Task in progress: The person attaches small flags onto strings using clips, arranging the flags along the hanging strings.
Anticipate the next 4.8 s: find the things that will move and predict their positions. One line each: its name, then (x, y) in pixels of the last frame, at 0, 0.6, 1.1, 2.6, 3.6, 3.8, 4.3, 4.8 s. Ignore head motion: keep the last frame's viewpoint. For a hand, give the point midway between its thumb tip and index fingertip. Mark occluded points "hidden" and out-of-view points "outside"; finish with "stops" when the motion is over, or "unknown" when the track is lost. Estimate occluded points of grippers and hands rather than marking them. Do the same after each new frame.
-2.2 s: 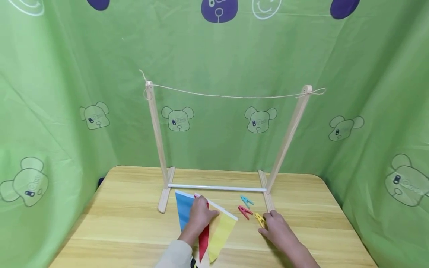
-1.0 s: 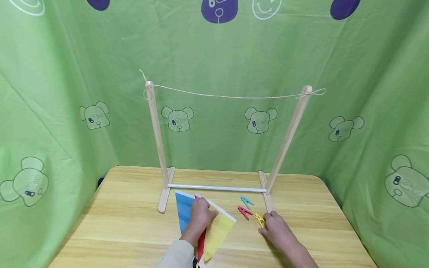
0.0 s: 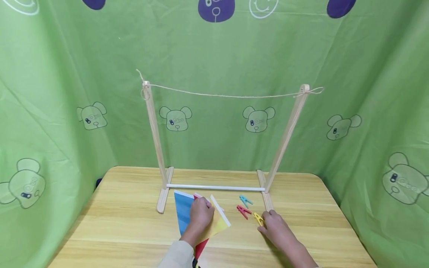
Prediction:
yellow triangular flag: (214, 223) (215, 222) (215, 224) (214, 220) (212, 217) (212, 216) (213, 213) (213, 210)
yellow clothespin: (258, 219) (258, 219) (258, 219) (260, 218) (260, 211) (260, 208) (260, 205) (261, 203)
left hand: (222, 207) (222, 206) (222, 204) (222, 204) (223, 200) (223, 198) (223, 197) (223, 194)
right hand: (270, 223) (270, 223) (271, 224) (272, 222) (272, 212) (271, 209) (272, 207) (273, 204)

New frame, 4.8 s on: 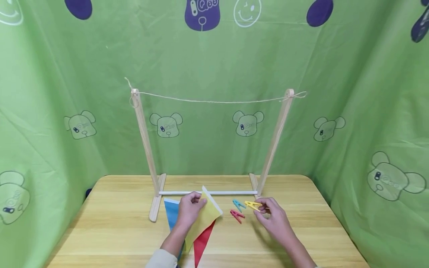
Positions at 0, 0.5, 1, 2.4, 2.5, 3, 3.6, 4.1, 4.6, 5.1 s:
yellow triangular flag: (206, 215) (207, 211) (209, 207) (213, 196) (212, 195) (214, 191) (219, 184) (222, 177) (225, 170) (228, 167)
yellow clothespin: (253, 205) (254, 202) (254, 195) (252, 191) (252, 190) (255, 186) (259, 176) (262, 170) (266, 161) (269, 150)
red triangular flag: (202, 238) (202, 238) (208, 232) (210, 219) (209, 220) (208, 230) stops
left hand: (216, 199) (216, 195) (218, 190) (219, 182) (220, 181) (221, 177) (225, 171) (228, 165) (230, 159) (233, 155)
right hand: (265, 206) (266, 203) (267, 196) (264, 191) (265, 191) (268, 187) (273, 178) (274, 171) (279, 163) (282, 152)

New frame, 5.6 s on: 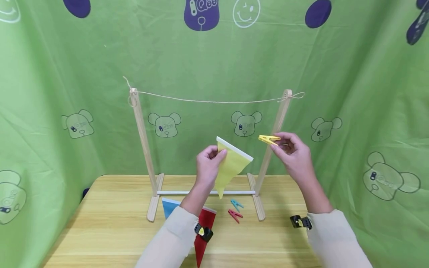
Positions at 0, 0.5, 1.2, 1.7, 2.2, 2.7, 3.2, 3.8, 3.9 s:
yellow triangular flag: (231, 162) (234, 158) (240, 151) (241, 146) (242, 139) (246, 136) (248, 133) (253, 131) (253, 131)
yellow clothespin: (269, 140) (270, 135) (272, 125) (271, 118) (270, 110) (272, 102) (277, 98) (275, 93) (275, 93)
left hand: (236, 150) (239, 146) (244, 137) (245, 132) (246, 126) (248, 122) (250, 119) (253, 117) (253, 116)
right hand: (283, 141) (284, 136) (286, 126) (285, 118) (284, 109) (285, 102) (291, 96) (289, 91) (289, 90)

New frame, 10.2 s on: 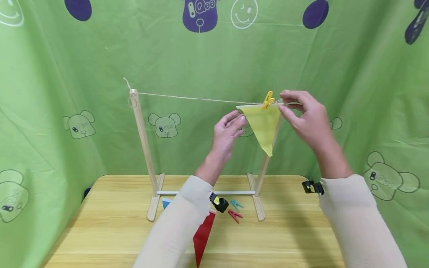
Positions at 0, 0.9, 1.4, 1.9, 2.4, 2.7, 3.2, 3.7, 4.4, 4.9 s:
left hand: (251, 115) (234, 131) (225, 142) (215, 159) (210, 174) (208, 180) (205, 189) (203, 196) (203, 202) (202, 206)
right hand: (290, 103) (286, 135) (274, 153) (262, 170) (254, 182) (250, 189) (246, 200) (244, 207) (246, 212) (246, 215)

